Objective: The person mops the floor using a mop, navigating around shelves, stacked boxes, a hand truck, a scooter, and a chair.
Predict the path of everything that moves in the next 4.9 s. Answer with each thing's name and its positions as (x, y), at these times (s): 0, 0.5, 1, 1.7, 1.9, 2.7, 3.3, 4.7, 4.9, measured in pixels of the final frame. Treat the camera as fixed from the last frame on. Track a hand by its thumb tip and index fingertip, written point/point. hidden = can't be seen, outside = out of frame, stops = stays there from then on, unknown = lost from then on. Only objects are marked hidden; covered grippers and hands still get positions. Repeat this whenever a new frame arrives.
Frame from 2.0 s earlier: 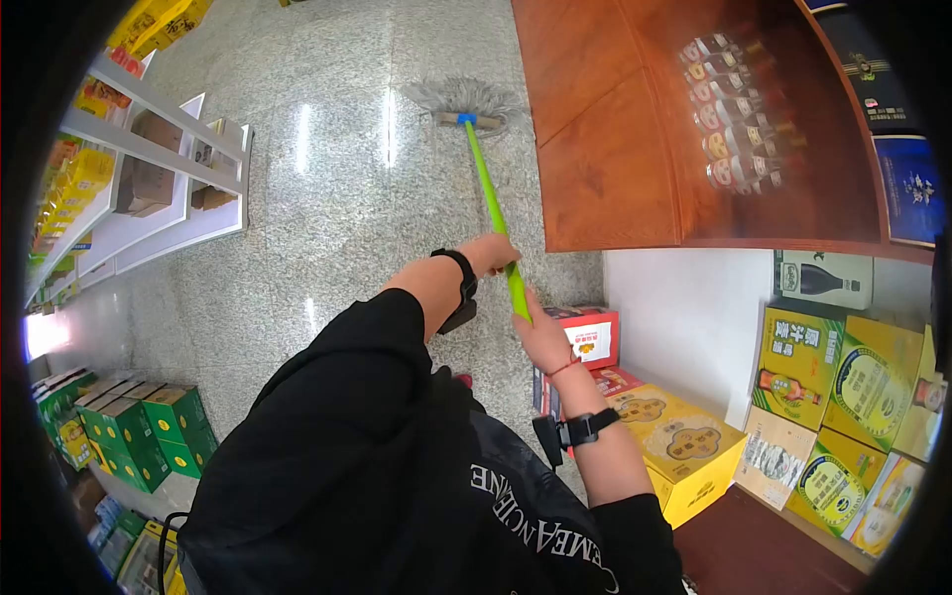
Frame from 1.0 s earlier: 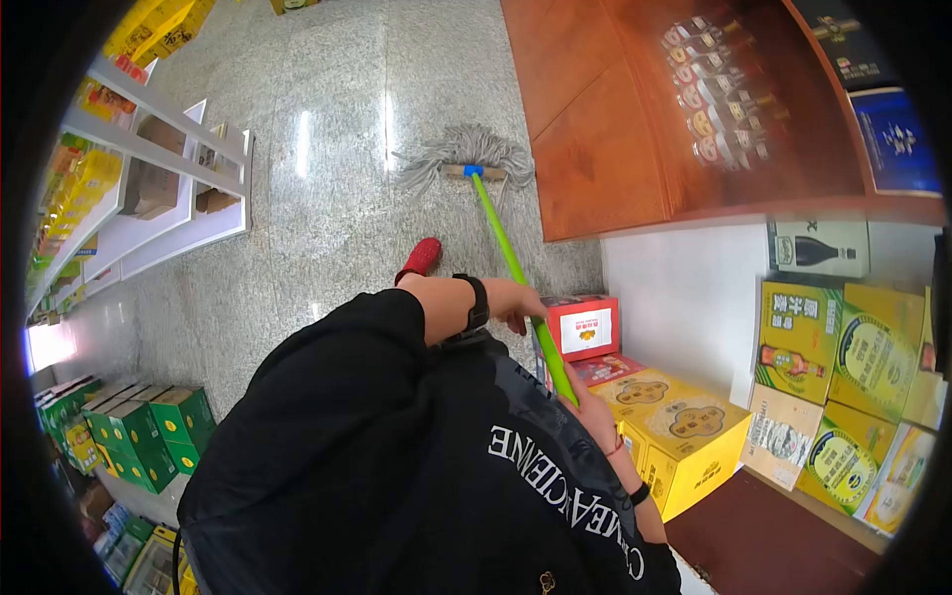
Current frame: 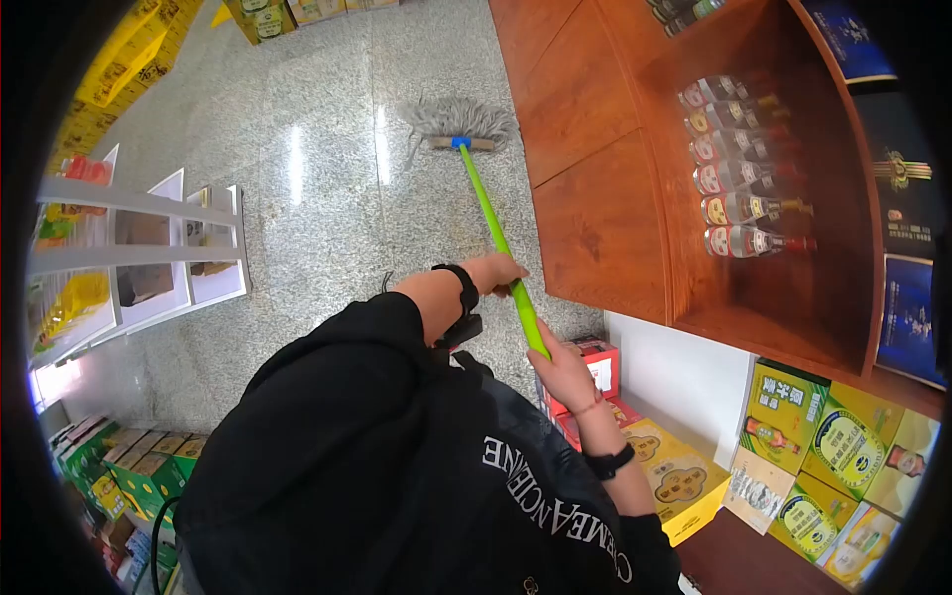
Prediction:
string mop with green handle: (486, 205) (492, 259) (457, 92) (462, 58) (480, 83) (459, 3) outside outside outside
left hand: (530, 271)/(515, 284) (547, 326)/(522, 338) (504, 156)/(494, 171) (511, 123)/(495, 136) (542, 147)/(517, 162) (507, 49)/(492, 64) (489, 1)/(475, 11) outside outside
right hand: (533, 355)/(541, 321) (576, 428)/(581, 392) (514, 198)/(518, 177) (517, 148)/(523, 128) (565, 195)/(566, 174) (514, 41)/(517, 36) outside outside outside

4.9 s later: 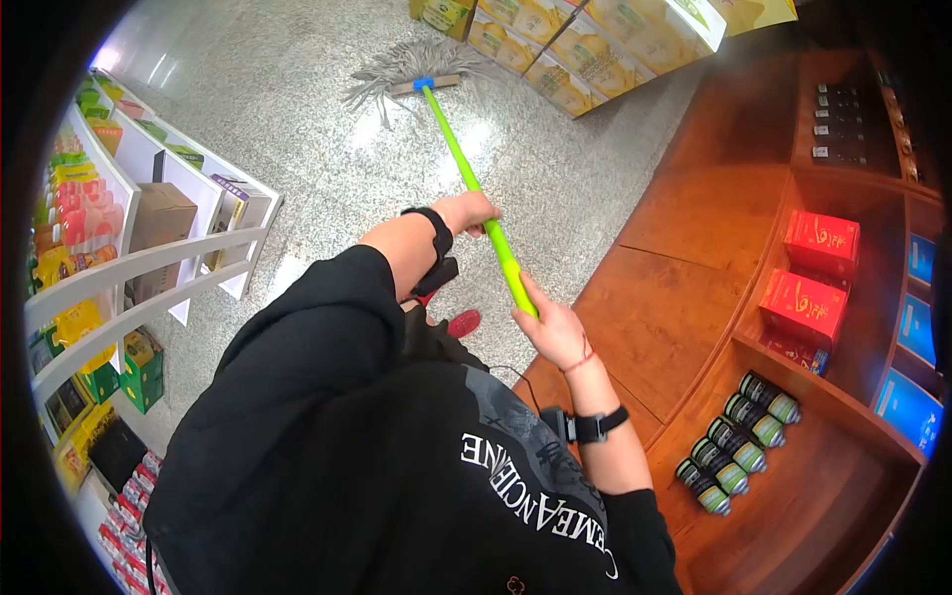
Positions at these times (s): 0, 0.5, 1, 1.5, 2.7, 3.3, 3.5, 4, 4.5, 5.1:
string mop with green handle: (458, 155) (514, 246) (489, 136) (386, 11) (327, 41) (265, 13) (287, 17) (329, 13) (223, 16) outside
left hand: (502, 216)/(489, 226) (578, 343)/(547, 337) (577, 208)/(545, 217) (433, 54)/(426, 67) (401, 57)/(403, 75) (311, 15)/(313, 32) (358, 23)/(359, 43) (418, 3)/(408, 36) (264, 15)/(271, 24) outside
right hand: (519, 313)/(526, 275) (610, 450)/(615, 413) (646, 309)/(640, 264) (447, 63)/(452, 43) (455, 68)/(443, 48) (334, 5)/outside outside outside outside outside

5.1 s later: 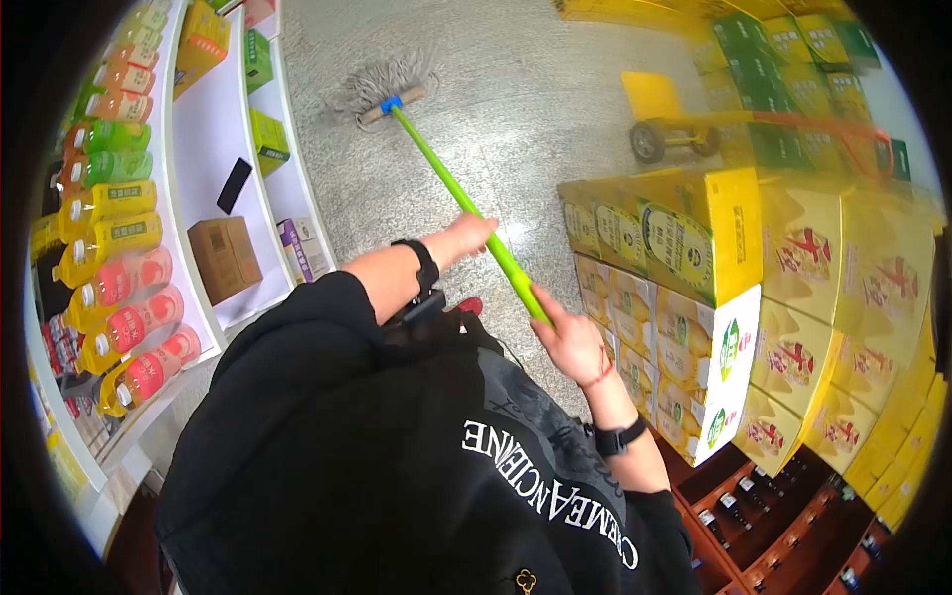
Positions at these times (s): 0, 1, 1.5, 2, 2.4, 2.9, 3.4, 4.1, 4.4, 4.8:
string mop with green handle: (443, 174) (629, 135) (641, 106) (607, 172) (616, 91) (616, 22) (577, 57) outside outside outside
left hand: (499, 219)/(489, 236) (629, 206)/(620, 213) (633, 173)/(617, 171) (618, 276)/(592, 272) (629, 171)/(609, 175) (623, 74)/(606, 77) (630, 142)/(591, 148) outside outside outside/(549, 3)
right hand: (538, 325)/(541, 288) (653, 274)/(663, 255) (640, 202)/(654, 189) (623, 363)/(637, 329) (642, 216)/(651, 194) (636, 81)/(645, 77) (678, 216)/(675, 184) outside outside outside

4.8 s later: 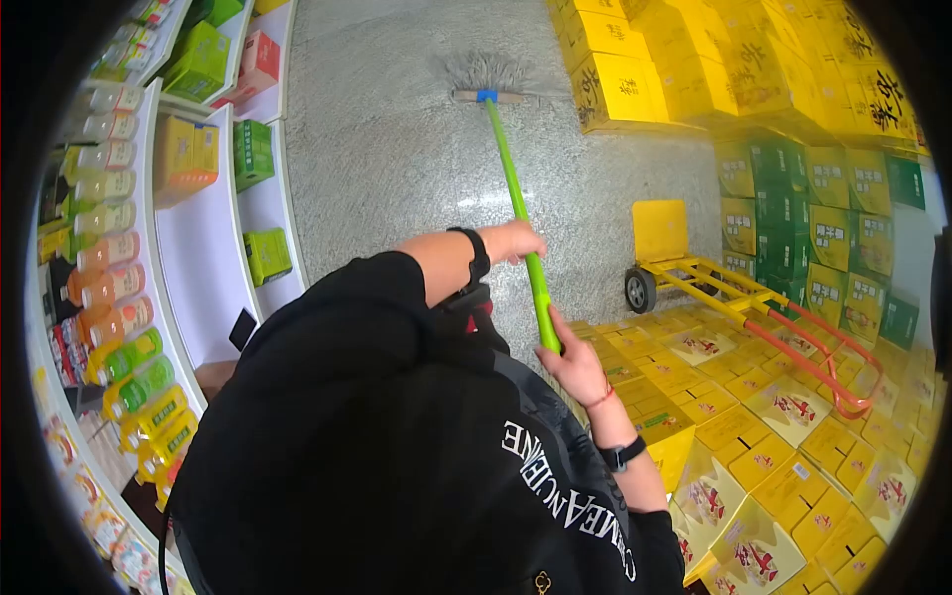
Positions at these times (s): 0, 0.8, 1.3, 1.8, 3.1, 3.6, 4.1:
string mop with green handle: (512, 178) (385, 178) (318, 86) (398, 126) (329, 3) (398, 22) outside
left hand: (542, 252)/(532, 253) (449, 203)/(451, 214) (364, 108)/(368, 118) (488, 161)/(480, 186) (379, 22)/(381, 35) (463, 74)/(453, 101) outside/(415, 10)
right hand: (542, 352)/(557, 312) (501, 316)/(490, 267) (375, 136)/(377, 109) (566, 232)/(551, 187) (384, 14)/(389, 6) (487, 103)/(500, 93) outside

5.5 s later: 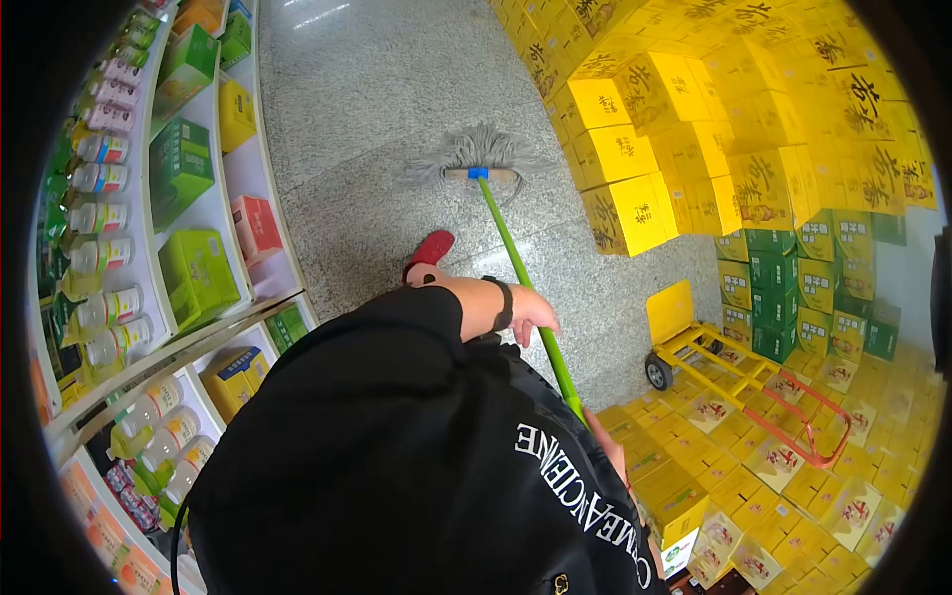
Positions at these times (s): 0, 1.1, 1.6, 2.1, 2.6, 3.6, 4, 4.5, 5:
string mop with green handle: (510, 248) (535, 99) (551, 125) outside outside outside outside outside outside
left hand: (558, 333)/(544, 329) (572, 171)/(556, 186) (600, 202)/(573, 212) (522, 32)/(517, 41) (537, 31)/(530, 42) outside outside outside/(477, 7) outside/(471, 7)
right hand: (582, 439)/(590, 412) (613, 235)/(615, 212) (651, 290)/(654, 262) (541, 21)/(547, 17) (561, 44)/(564, 35) outside outside outside outside

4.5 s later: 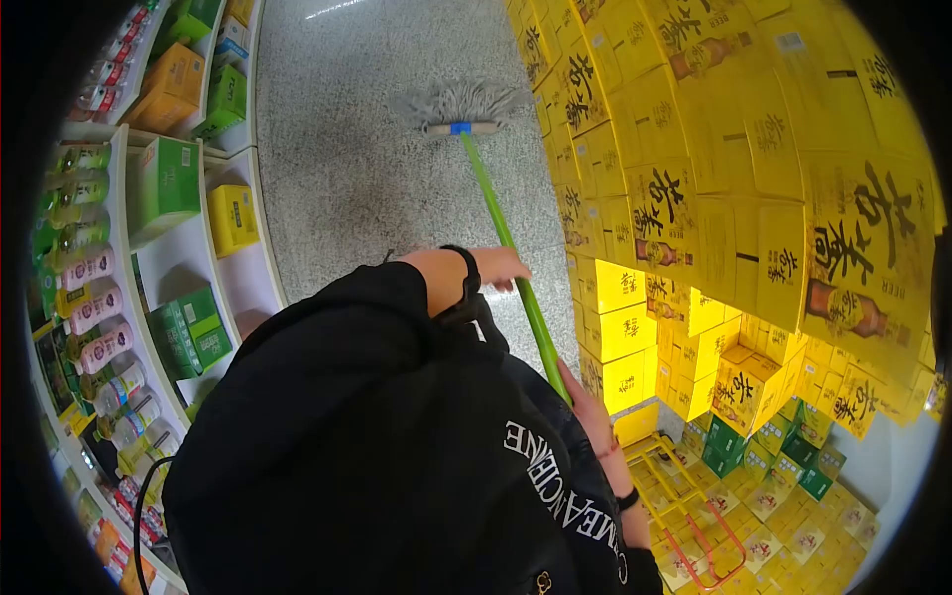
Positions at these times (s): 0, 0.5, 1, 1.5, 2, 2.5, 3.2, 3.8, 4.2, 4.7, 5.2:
string mop with green handle: (495, 211) (480, 223) (437, 22) (435, 46) (440, 117) outside (364, 0) (349, 40) outside outside outside
left hand: (530, 274)/(516, 282) (527, 307)/(509, 308) (472, 69)/(461, 84) (474, 98)/(464, 111) (490, 182)/(478, 200) (422, 31)/(416, 47) (402, 28)/(397, 42) (401, 67)/(400, 86) (315, 10)/(317, 21) outside/(328, 5) outside/(403, 23)
right hand: (555, 398)/(566, 361) (562, 434)/(573, 399) (462, 83)/(475, 66) (477, 152)/(487, 124) (551, 289)/(550, 243) (425, 41)/(433, 26) (407, 40)/(415, 26) (433, 62)/(428, 45) outside outside outside

